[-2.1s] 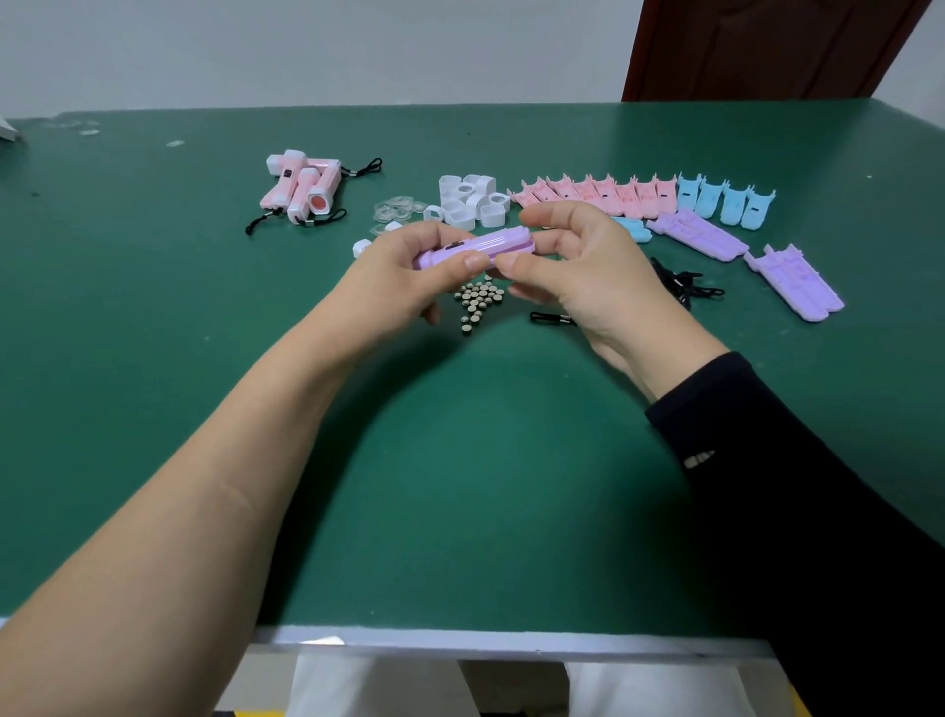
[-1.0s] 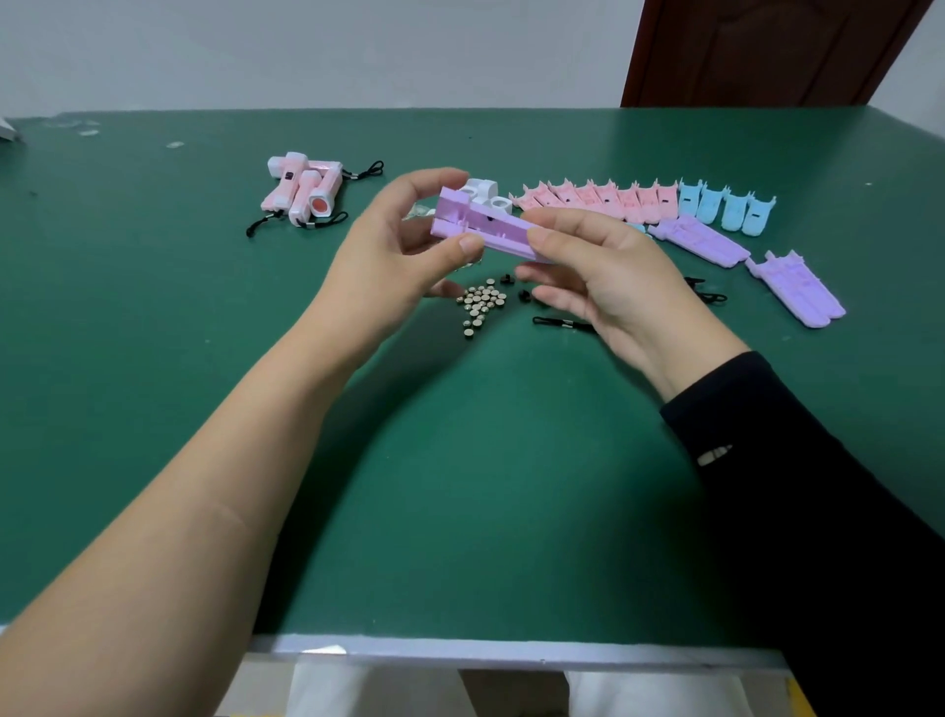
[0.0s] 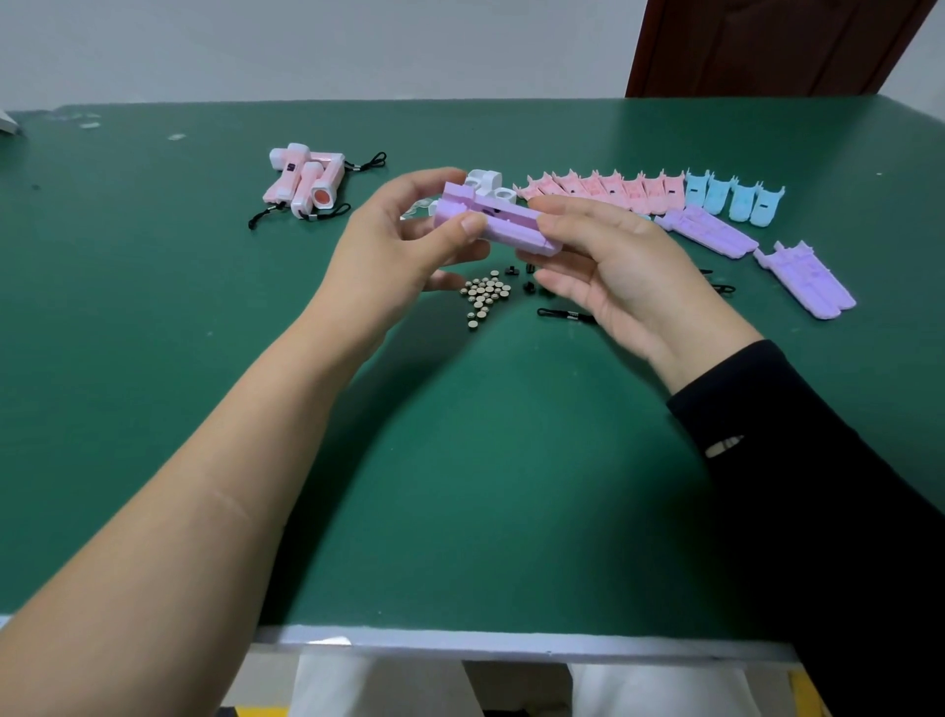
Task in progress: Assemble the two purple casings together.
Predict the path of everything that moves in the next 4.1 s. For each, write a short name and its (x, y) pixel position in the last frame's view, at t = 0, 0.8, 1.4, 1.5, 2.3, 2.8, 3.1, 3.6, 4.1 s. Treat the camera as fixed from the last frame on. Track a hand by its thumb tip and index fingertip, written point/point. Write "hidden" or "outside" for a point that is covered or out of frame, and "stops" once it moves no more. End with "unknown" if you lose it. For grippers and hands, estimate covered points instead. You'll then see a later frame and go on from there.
purple casing half with black switch: (495, 205) (494, 212) (497, 218) (497, 220) (489, 231) (490, 226) (492, 234) (504, 242) (510, 243)
plain purple casing half: (496, 229) (497, 234) (500, 237) (500, 238) (496, 246) (499, 241) (502, 249) (512, 258) (516, 260)
black wrist strap: (569, 315) (569, 315) (569, 315) (569, 315) (569, 315) (587, 263) (568, 224) (589, 254) (589, 261)
left hand: (479, 214)/(470, 175) (479, 216)/(469, 190) (478, 224)/(469, 198) (482, 229)/(470, 204) (472, 237)/(473, 255) (472, 231)/(470, 253) (479, 239)/(474, 259) (490, 245)/(487, 267) (494, 248)/(493, 270)
right hand: (533, 223)/(529, 208) (530, 230)/(526, 211) (531, 229)/(523, 214) (531, 229)/(526, 211) (536, 262)/(554, 252) (573, 250)/(568, 259) (576, 234)/(578, 233) (566, 245)/(575, 240) (565, 250)/(579, 252)

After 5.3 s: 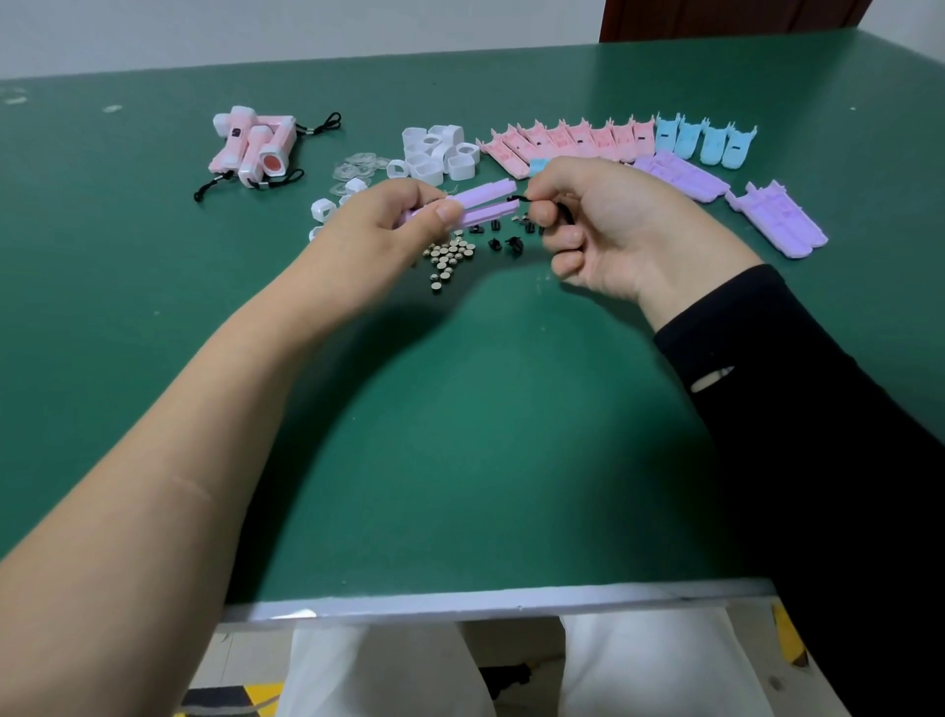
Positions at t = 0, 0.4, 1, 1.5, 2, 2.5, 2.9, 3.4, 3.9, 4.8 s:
purple casing half with black switch: (470, 197) (464, 184) (473, 203) (474, 206) (460, 193) (458, 197) (423, 189) (442, 199) (436, 191) (437, 158)
plain purple casing half: (478, 216) (472, 202) (480, 221) (482, 219) (461, 210) (458, 211) (420, 201) hidden hidden (436, 174)
black wrist strap: (552, 205) (529, 187) (536, 208) (540, 203) (542, 196) (540, 196) (525, 246) (506, 311) (491, 314) (516, 191)
left hand: (453, 200)/(454, 229) (445, 191)/(448, 218) (456, 205)/(458, 228) (465, 217)/(461, 223) (408, 151)/(429, 209) (408, 186)/(409, 203) (375, 136)/(397, 178) (422, 143)/(409, 192) (420, 128)/(434, 190) (415, 151)/(407, 100)
right hand: (528, 202)/(546, 195) (517, 171)/(503, 183) (493, 182)/(506, 241) (500, 189)/(504, 236) (507, 180)/(508, 224) (505, 179)/(506, 224) (455, 210)/(456, 252) (433, 197)/(433, 227) (432, 199)/(424, 228) (458, 198)/(449, 164)

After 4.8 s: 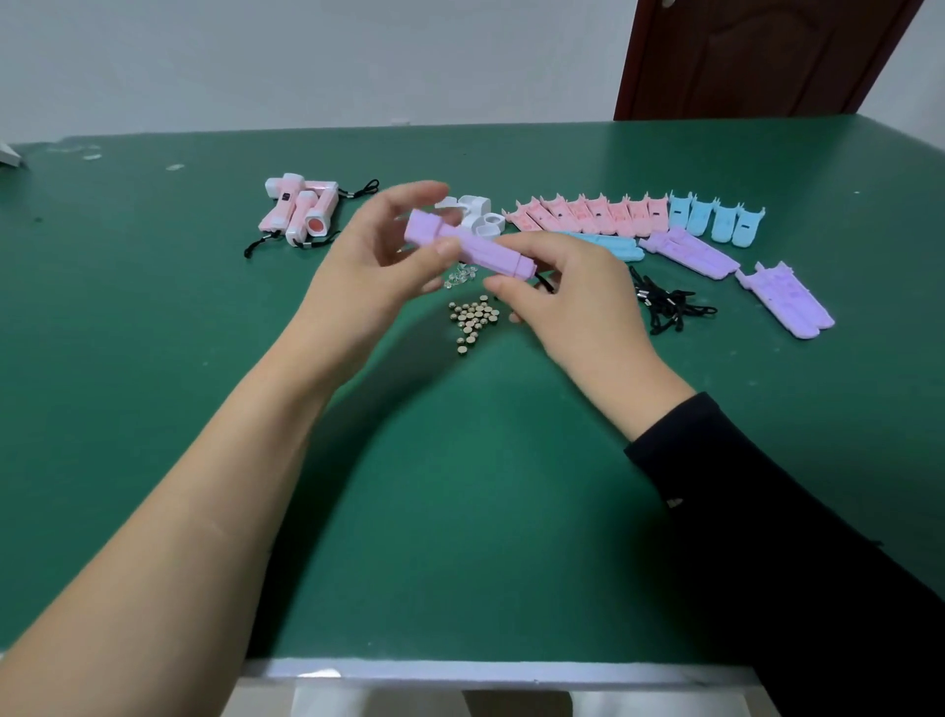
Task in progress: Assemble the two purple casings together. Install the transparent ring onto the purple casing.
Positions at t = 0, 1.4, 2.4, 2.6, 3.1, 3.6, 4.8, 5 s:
purple casing half with black switch: (471, 242) (450, 260) (440, 252) (448, 260) (489, 285) (491, 301) (410, 336) (415, 338)
black wrist strap: (543, 282) (463, 376) (493, 375) (511, 370) (581, 385) (589, 384) (392, 419) (394, 422)
left hand: (453, 238)/(448, 195) (431, 216)/(456, 219) (417, 189)/(441, 213) (421, 213)/(446, 240) (455, 265)/(466, 277) (468, 277)/(475, 295) (415, 289)/(415, 291) (416, 294)/(417, 292)
right hand: (488, 276)/(481, 245) (444, 308)/(434, 290) (440, 308)/(434, 310) (464, 282)/(458, 298) (483, 289)/(481, 301) (485, 318)/(480, 305) (523, 281)/(509, 289) (522, 284)/(507, 291)

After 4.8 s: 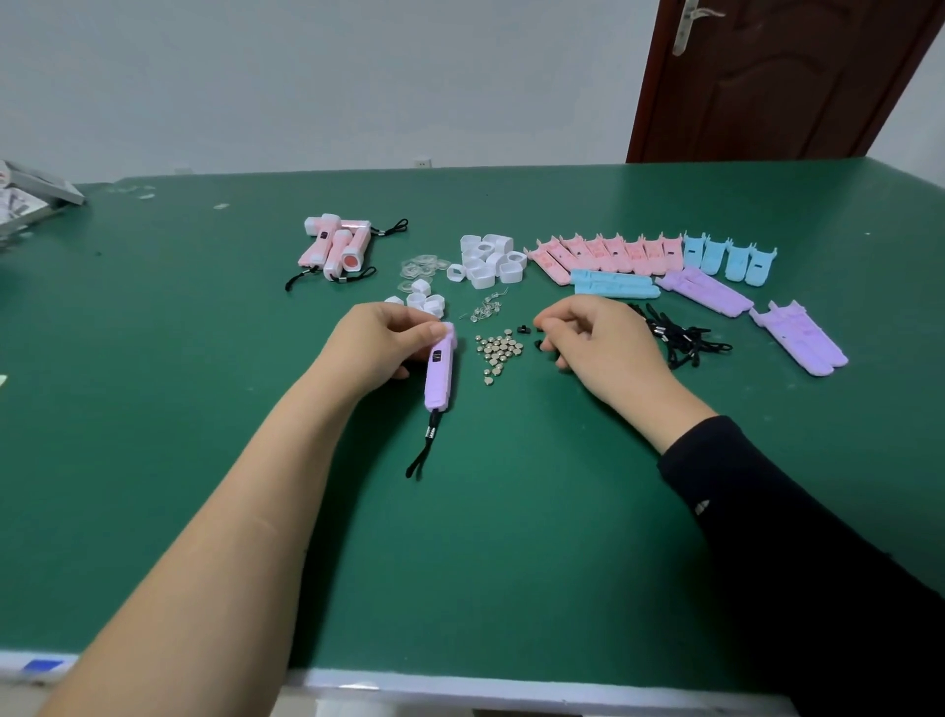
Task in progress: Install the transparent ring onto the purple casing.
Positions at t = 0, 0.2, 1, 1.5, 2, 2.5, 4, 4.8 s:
left hand: (444, 323)/(444, 325) (446, 327)/(446, 326) (418, 319)/(422, 322) (398, 325)/(389, 301) (420, 321)/(416, 306) (414, 317)/(410, 299) (413, 257)/(406, 260) (404, 256)/(396, 265)
right hand: (546, 318)/(533, 324) (545, 320)/(532, 326) (542, 324)/(530, 331) (542, 325)/(529, 330) (546, 280)/(527, 274) (503, 263)/(495, 271) (545, 280)/(535, 275) (547, 273)/(531, 273)

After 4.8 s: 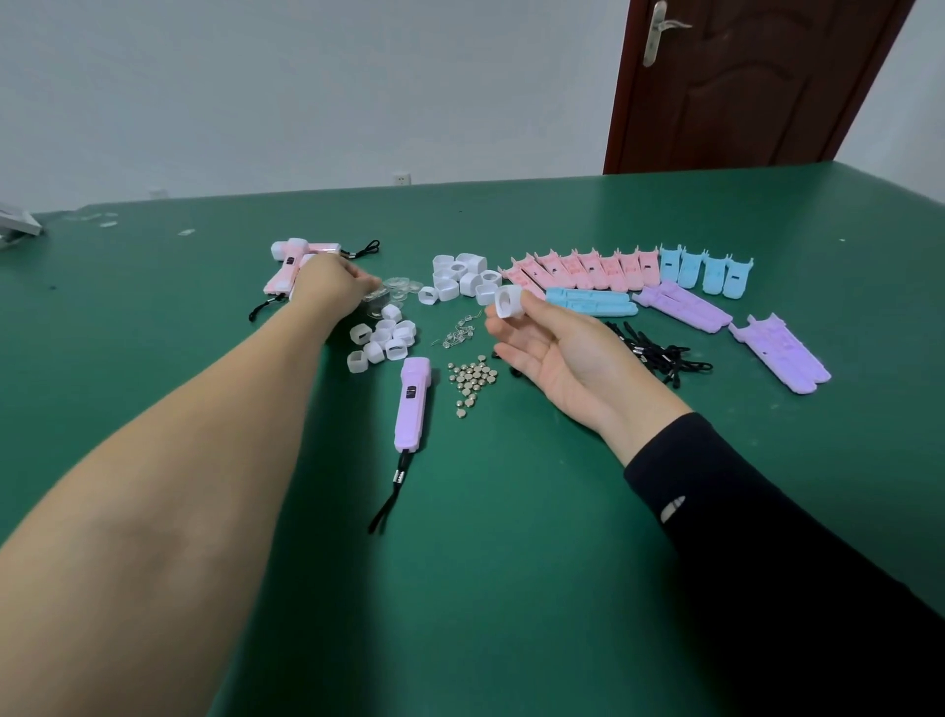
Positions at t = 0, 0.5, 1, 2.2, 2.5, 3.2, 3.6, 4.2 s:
white square head cap: (509, 302) (526, 295) (553, 284) (495, 299) stops
transparent round lens: hidden (361, 265) (374, 239) (460, 259) (460, 266) (482, 294) stops
left hand: (374, 280)/(366, 289) (358, 250)/(347, 269) (369, 227)/(376, 248) (451, 256)/(462, 262) (450, 260)/(459, 263) (476, 285)/(481, 282) (472, 286)/(479, 284) (485, 293)/(484, 290)
right hand: (518, 297)/(501, 299) (533, 290)/(519, 294) (560, 279)/(543, 281) (491, 315)/(488, 274) (482, 315)/(480, 277) (479, 317)/(477, 281) (485, 325)/(480, 284) (476, 326)/(473, 285)

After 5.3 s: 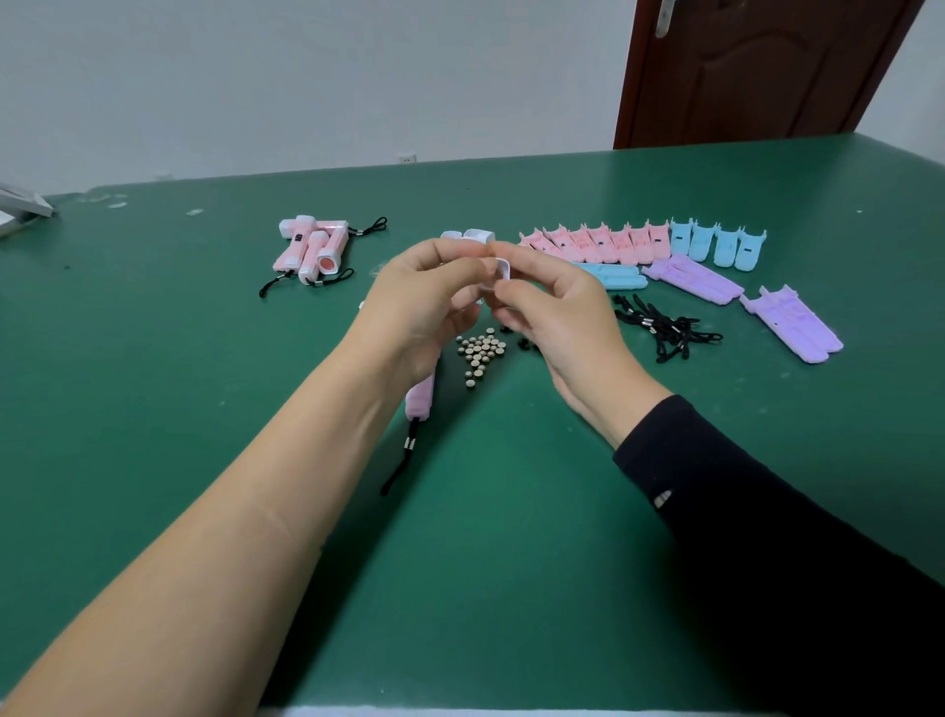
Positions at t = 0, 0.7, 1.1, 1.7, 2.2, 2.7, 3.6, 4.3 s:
transparent round lens: hidden hidden hidden hidden (495, 274) (494, 274) (510, 275) (510, 261)
left hand: (495, 269)/(486, 252) (488, 247)/(483, 238) (491, 261)/(496, 250) (520, 283)/(514, 225) (507, 281)/(484, 222) (502, 283)/(485, 232) (501, 258)/(493, 236) (485, 256)/(500, 257)
right hand: (497, 289)/(485, 247) (483, 289)/(469, 251) (502, 269)/(499, 260) (519, 268)/(506, 255) (507, 268)/(486, 268) (506, 282)/(493, 281) (521, 268)/(521, 263) (524, 261)/(501, 242)

